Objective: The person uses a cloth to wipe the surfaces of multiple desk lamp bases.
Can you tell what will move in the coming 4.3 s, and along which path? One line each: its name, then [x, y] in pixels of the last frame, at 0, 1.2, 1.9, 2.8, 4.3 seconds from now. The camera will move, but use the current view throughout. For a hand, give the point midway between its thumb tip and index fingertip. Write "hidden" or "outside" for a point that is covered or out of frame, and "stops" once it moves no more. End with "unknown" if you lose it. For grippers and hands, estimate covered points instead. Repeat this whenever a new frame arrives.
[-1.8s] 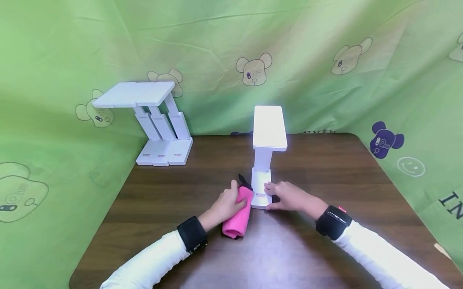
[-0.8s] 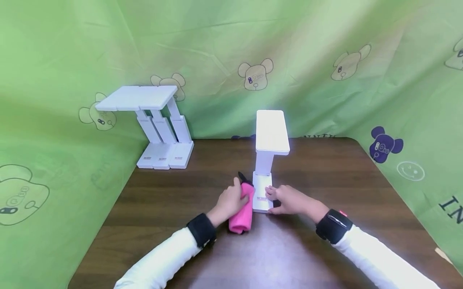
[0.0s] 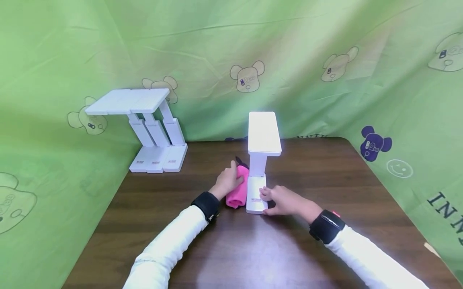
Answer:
pink rolled cloth: [239, 188] [260, 217] [262, 220] [249, 221] [252, 218]
left hand: [240, 174] [270, 222] [275, 223] [263, 223] [263, 225]
right hand: [261, 208] [261, 196] stops

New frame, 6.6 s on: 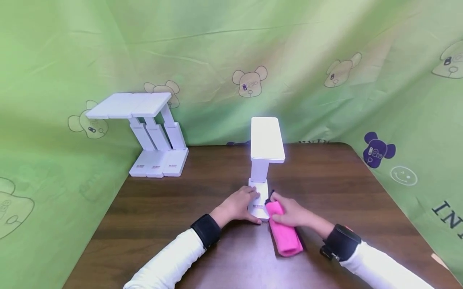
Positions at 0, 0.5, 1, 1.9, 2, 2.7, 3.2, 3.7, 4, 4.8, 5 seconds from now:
pink rolled cloth: [284, 230] [279, 198] [289, 232] [293, 234] [294, 231] [280, 210] [286, 234] [277, 193] [280, 216] [306, 219] [307, 220]
white folding desk lamp: [260, 170] [260, 170] [260, 170] [260, 170] [260, 170] [260, 170] [260, 170] [260, 170] [260, 170] [259, 168] [254, 161]
left hand: [262, 211] [263, 215] [263, 215] [263, 214] [262, 214] [263, 215] [262, 213] [263, 214] [263, 213] [270, 210] [263, 202]
right hand: [273, 212] [272, 187] [275, 215] [278, 219] [280, 214] [273, 198] [275, 217] [274, 180] [274, 202] [305, 203] [306, 204]

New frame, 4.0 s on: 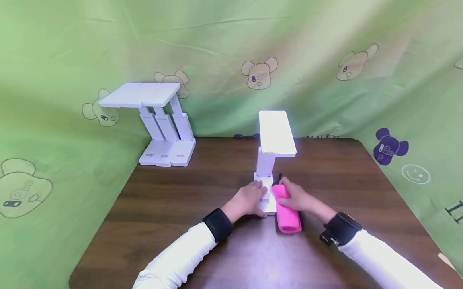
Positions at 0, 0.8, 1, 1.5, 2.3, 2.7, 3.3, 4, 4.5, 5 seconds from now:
pink rolled cloth: [286, 210] [312, 214] [312, 214] [309, 217] [303, 219] [299, 219] [297, 218] [265, 197] [254, 169] hidden
white folding desk lamp: [267, 163] [265, 160] [260, 154] [223, 133] [196, 124] stops
left hand: [268, 206] [275, 203] [269, 195] [234, 169] [203, 161] [202, 160] [201, 162] [263, 178] [241, 160] unknown
right hand: [280, 195] [311, 198] [312, 198] [309, 201] [301, 204] [298, 204] [294, 204] [261, 188] [268, 170] unknown

